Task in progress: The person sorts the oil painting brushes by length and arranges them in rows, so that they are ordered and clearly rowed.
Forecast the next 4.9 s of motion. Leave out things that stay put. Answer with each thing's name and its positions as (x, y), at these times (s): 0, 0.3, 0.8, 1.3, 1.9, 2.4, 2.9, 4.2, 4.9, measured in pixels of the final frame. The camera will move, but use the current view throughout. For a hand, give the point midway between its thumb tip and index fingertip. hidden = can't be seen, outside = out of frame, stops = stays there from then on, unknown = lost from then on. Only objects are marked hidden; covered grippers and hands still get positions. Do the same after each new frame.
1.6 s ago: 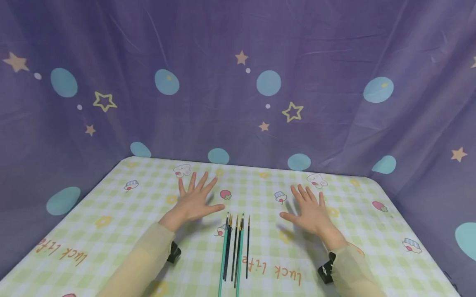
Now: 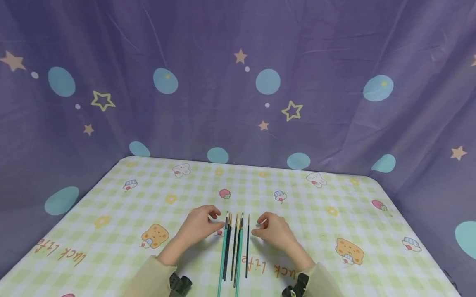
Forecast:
thin black paintbrush: (248, 246) (248, 246) (248, 246) (250, 246) (251, 245) (256, 236) (266, 215) (269, 193) (268, 193)
left hand: (216, 219) (219, 224) (221, 229) stops
right hand: (250, 227) (244, 231) (241, 233) (242, 234) (243, 233) (248, 224) (259, 205) (263, 186) (263, 186)

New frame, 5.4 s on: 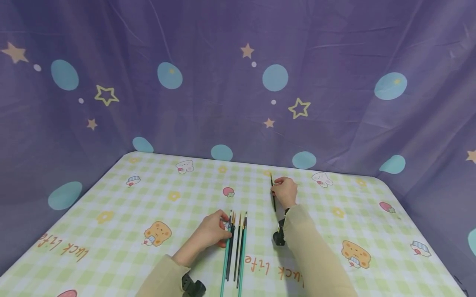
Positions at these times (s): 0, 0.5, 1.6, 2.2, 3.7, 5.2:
long green paintbrush: (243, 255) (243, 255) (243, 255) (243, 255) (245, 256) (270, 259)
right hand: (269, 185) (270, 183) (256, 202) (243, 225) (242, 231) (265, 235)

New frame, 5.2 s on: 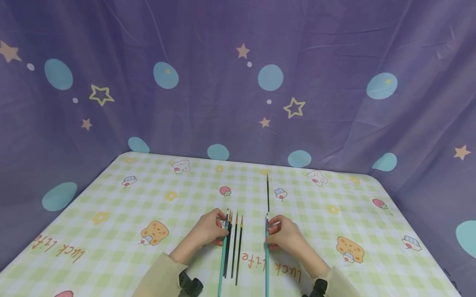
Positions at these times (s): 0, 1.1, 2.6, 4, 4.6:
thin black paintbrush: (239, 250) (239, 250) (240, 250) (242, 249) (246, 243)
right hand: (261, 233) (265, 237) (234, 232) (234, 233) (238, 225)

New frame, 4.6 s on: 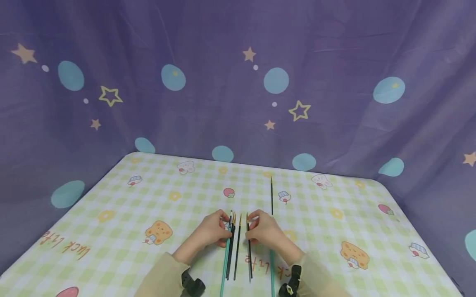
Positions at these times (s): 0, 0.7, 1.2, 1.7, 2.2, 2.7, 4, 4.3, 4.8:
thin black paintbrush: (249, 245) (270, 216) (281, 208) (282, 202) (281, 196) stops
right hand: (242, 227) (263, 203) (274, 196) (276, 190) (276, 187) (274, 188) (271, 195) (263, 202) (245, 222)

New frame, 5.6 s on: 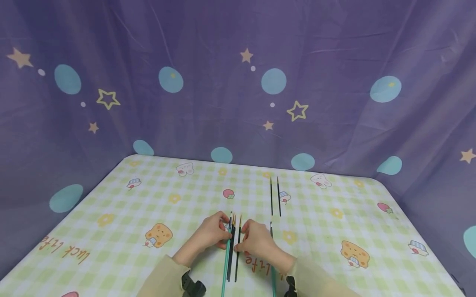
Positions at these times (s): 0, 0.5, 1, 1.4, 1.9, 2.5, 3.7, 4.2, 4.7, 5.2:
thin black paintbrush: (238, 248) (241, 249) (243, 249) (244, 247) (248, 236) (272, 208) (285, 195) stops
right hand: (233, 241) (234, 242) (235, 241) (236, 238) (241, 228) (265, 201) (278, 191) (278, 193) (278, 193) (272, 195)

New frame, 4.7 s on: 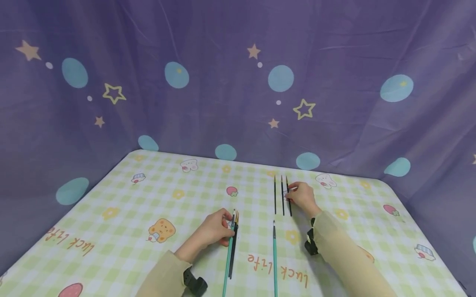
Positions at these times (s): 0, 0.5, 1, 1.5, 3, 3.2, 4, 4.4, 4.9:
thin black paintbrush: (234, 245) (234, 245) (234, 245) (234, 245) (238, 245) (240, 243) (243, 244) (253, 235) (277, 210)
right hand: (282, 192) (276, 194) (253, 214) (235, 236) (233, 241) (234, 240) (237, 241) (247, 229) (271, 207)

